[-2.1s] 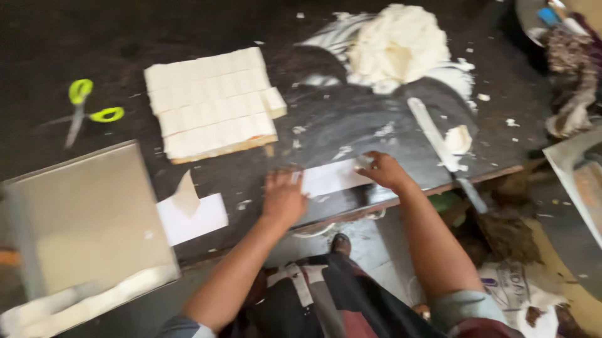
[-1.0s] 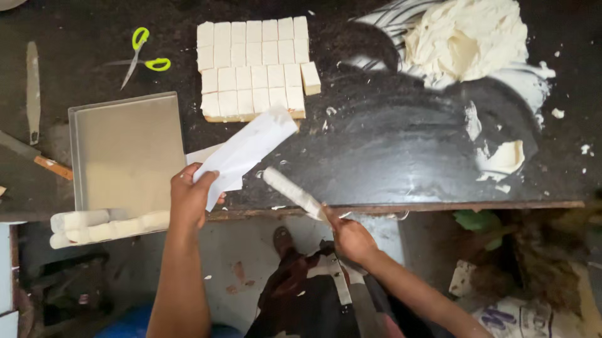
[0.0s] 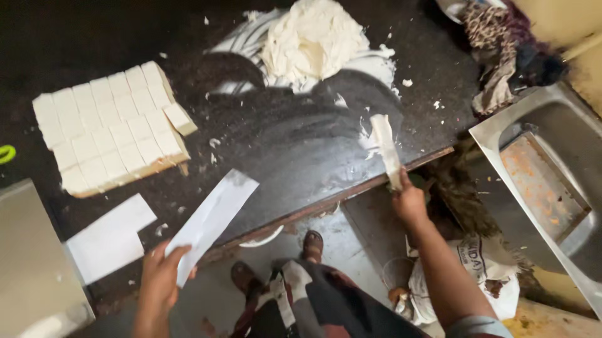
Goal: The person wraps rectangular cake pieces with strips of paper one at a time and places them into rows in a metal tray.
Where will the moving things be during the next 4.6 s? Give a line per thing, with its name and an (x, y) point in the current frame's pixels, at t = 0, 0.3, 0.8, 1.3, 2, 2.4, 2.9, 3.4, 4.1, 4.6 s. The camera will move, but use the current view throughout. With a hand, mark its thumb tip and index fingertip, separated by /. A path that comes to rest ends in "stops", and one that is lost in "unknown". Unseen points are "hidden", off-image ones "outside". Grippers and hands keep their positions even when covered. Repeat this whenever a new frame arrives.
metal icing spatula with black handle: (393, 174) (366, 178) (379, 247) (354, 223) (344, 238) (335, 184) (329, 178) (250, 225) (261, 213) (340, 151)
white paper strip: (210, 221) (256, 181) (270, 181) (279, 183) (275, 178) (271, 184) (266, 183) (260, 182) (263, 181) (265, 179)
left hand: (189, 247)/(190, 241) (233, 206)/(235, 203) (251, 202)/(242, 203) (258, 201)/(246, 188) (252, 202)/(245, 189) (251, 214)/(243, 200) (232, 218)/(231, 217) (224, 225)/(227, 212) (229, 221)/(231, 215) (228, 215)/(228, 212)
right hand: (398, 192)/(403, 167) (373, 207)/(371, 180) (390, 270)/(384, 254) (353, 230)/(358, 249) (355, 251)/(349, 232) (344, 202)/(337, 182) (337, 192)/(335, 176) (270, 250)/(266, 227) (279, 233)/(277, 216) (349, 167)/(345, 152)

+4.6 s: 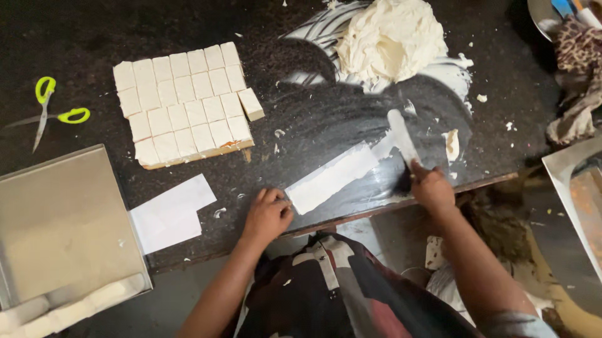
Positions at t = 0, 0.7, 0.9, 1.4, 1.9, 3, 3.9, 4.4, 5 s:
metal icing spatula with black handle: (413, 161) (427, 170) stops
white paper strip: (331, 178) (324, 180) (327, 183) (333, 178) (332, 183) (319, 188) (312, 191) stops
rectangular frosted cake piece: (250, 104) (259, 103) (271, 101) (380, 151) (373, 157) (344, 176) (324, 184) stops
left hand: (289, 209)/(288, 205) (291, 193)/(281, 185) (296, 194)/(285, 184) (282, 196)/(274, 186) stops
right hand: (414, 178)/(412, 161) (264, 116)/(268, 74) (274, 115)/(287, 74) (381, 153)/(404, 125) (379, 156)/(399, 134) (341, 189)/(361, 167) (321, 202)/(341, 167) (316, 194)/(338, 163) (324, 190)/(340, 166)

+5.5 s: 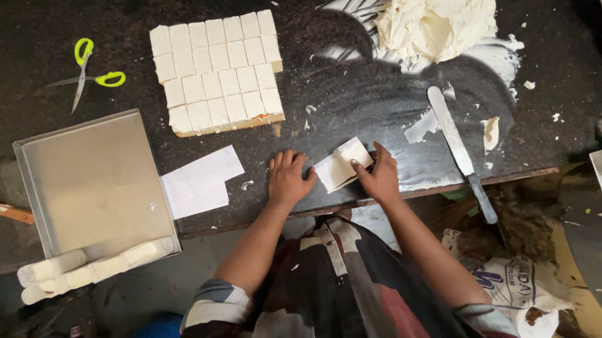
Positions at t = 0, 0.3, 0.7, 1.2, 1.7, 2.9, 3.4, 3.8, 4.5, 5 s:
white paper strip: (341, 165) (335, 168) (336, 172) (299, 192) (109, 217) hidden (67, 269) stops
white paper strip: (203, 172) (203, 172) (203, 172) (203, 172) (203, 172) (189, 164) (185, 182) (191, 179) (211, 168) (232, 173)
rectangular frosted cake piece: (354, 158) (341, 164) (337, 172) (300, 193) (107, 217) hidden (65, 269) stops
left hand: (312, 169)/(305, 159) (312, 170)/(305, 159) (300, 167)/(298, 154) (286, 206)/(284, 199) (124, 229)/(100, 218) outside (166, 200)/(154, 187) (166, 214)/(152, 203) (207, 179)/(211, 155) (190, 185)/(199, 168)
right hand: (354, 167)/(378, 138) (340, 179)/(356, 156) (348, 179)/(363, 154) (298, 210)/(303, 163) (150, 218)/(124, 171) (195, 155)/(190, 140) (230, 168)/(223, 142) (227, 164)/(216, 141) (210, 158)/(215, 138) (256, 152)/(260, 136)

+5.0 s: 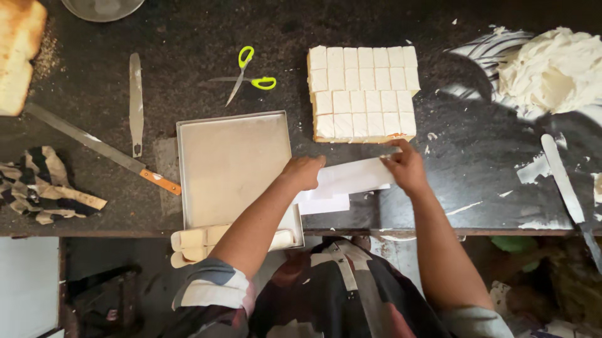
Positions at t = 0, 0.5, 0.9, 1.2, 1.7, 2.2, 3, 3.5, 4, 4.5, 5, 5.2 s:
metal icing spatula with black handle: (573, 204) (573, 204) (573, 204) (573, 204) (570, 191) (575, 191) (437, 229) (476, 227) (536, 279) outside (535, 214) (543, 181)
white paper strip: (353, 176) (375, 171) (434, 165) (468, 195) (445, 194) (437, 209) (412, 184) (431, 188) (484, 184) (500, 165) (504, 174) (500, 169)
left hand: (311, 181)/(320, 167) (309, 179)/(320, 164) (359, 172)/(360, 150) (451, 209)/(461, 164) (459, 195)/(452, 188) (448, 190)/(442, 187) (420, 180)/(415, 162) (443, 170)/(439, 158) (486, 168)/(493, 144) (505, 188)/(506, 173) (479, 206)/(486, 199) (484, 217)/(486, 204)
right hand: (383, 159)/(388, 145) (421, 162)/(425, 150) (462, 159)/(466, 143) (479, 197)/(472, 182) (566, 214)/(574, 186) (574, 213)/(595, 186) (468, 267)/(462, 237) (477, 260)/(472, 232) (534, 300)/(538, 279) (601, 266)/outside (544, 232)/(529, 212) (536, 195)/(544, 183)

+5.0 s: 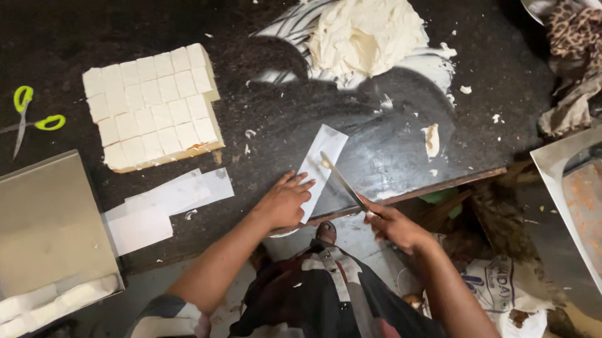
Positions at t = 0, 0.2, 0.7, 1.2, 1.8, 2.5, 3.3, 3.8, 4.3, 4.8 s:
metal icing spatula with black handle: (361, 202) (369, 164) (372, 154) (320, 226) (342, 173) (390, 121) (401, 139) stops
white paper strip: (320, 169) (315, 165) (310, 178) (309, 171) (310, 173) (323, 167) (298, 184) (279, 190) (285, 181) (292, 183)
rectangular frosted cake piece: (203, 81) (203, 81) (203, 81) (203, 81) (203, 81) (203, 81) (203, 81) (216, 78) (278, 95) (326, 151)
left hand: (297, 209)/(307, 199) (304, 220)/(307, 205) (290, 233)/(287, 218) (282, 228)/(281, 215) (284, 225)/(283, 218) (288, 202)/(287, 202) (264, 203)/(260, 198) (252, 202)/(250, 198) (247, 203)/(245, 197) (253, 203)/(251, 197)
right hand: (370, 219)/(363, 199) (368, 180)/(375, 165) (372, 167)/(368, 155) (331, 242)/(320, 225) (350, 188)/(339, 173) (377, 138)/(383, 122) (230, 152)/(223, 101) (230, 96)/(229, 52) (289, 102)/(303, 61) (330, 161)/(346, 134)

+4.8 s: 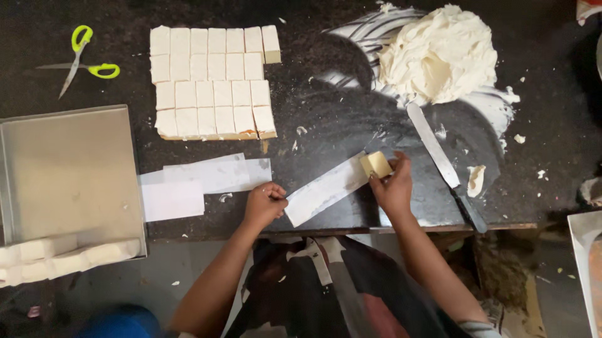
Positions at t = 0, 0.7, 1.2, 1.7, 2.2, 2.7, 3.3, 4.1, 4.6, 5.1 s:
white paper strip: (329, 188) (323, 191) (322, 194) (313, 202) (308, 201) (303, 206) (278, 219) (32, 231) (3, 251) outside
rectangular frosted cake piece: (375, 165) (356, 172) (353, 176) (334, 190) (321, 192) (310, 201) (281, 219) (39, 227) (7, 249) outside
left hand: (286, 200)/(285, 194) (285, 198)/(284, 192) (286, 199)/(285, 193) (287, 201)/(285, 193) (287, 203)/(285, 196) (285, 207)/(282, 195) (249, 214)/(243, 206) (17, 275)/outside outside outside
right hand: (374, 175)/(399, 152) (348, 187)/(372, 165) (346, 185)/(369, 168) (339, 193)/(356, 173) (317, 210)/(338, 175) (311, 216)/(329, 189) (291, 236)/(292, 214) (96, 227)/(80, 209) (79, 236)/(56, 227) (15, 260)/(23, 230)

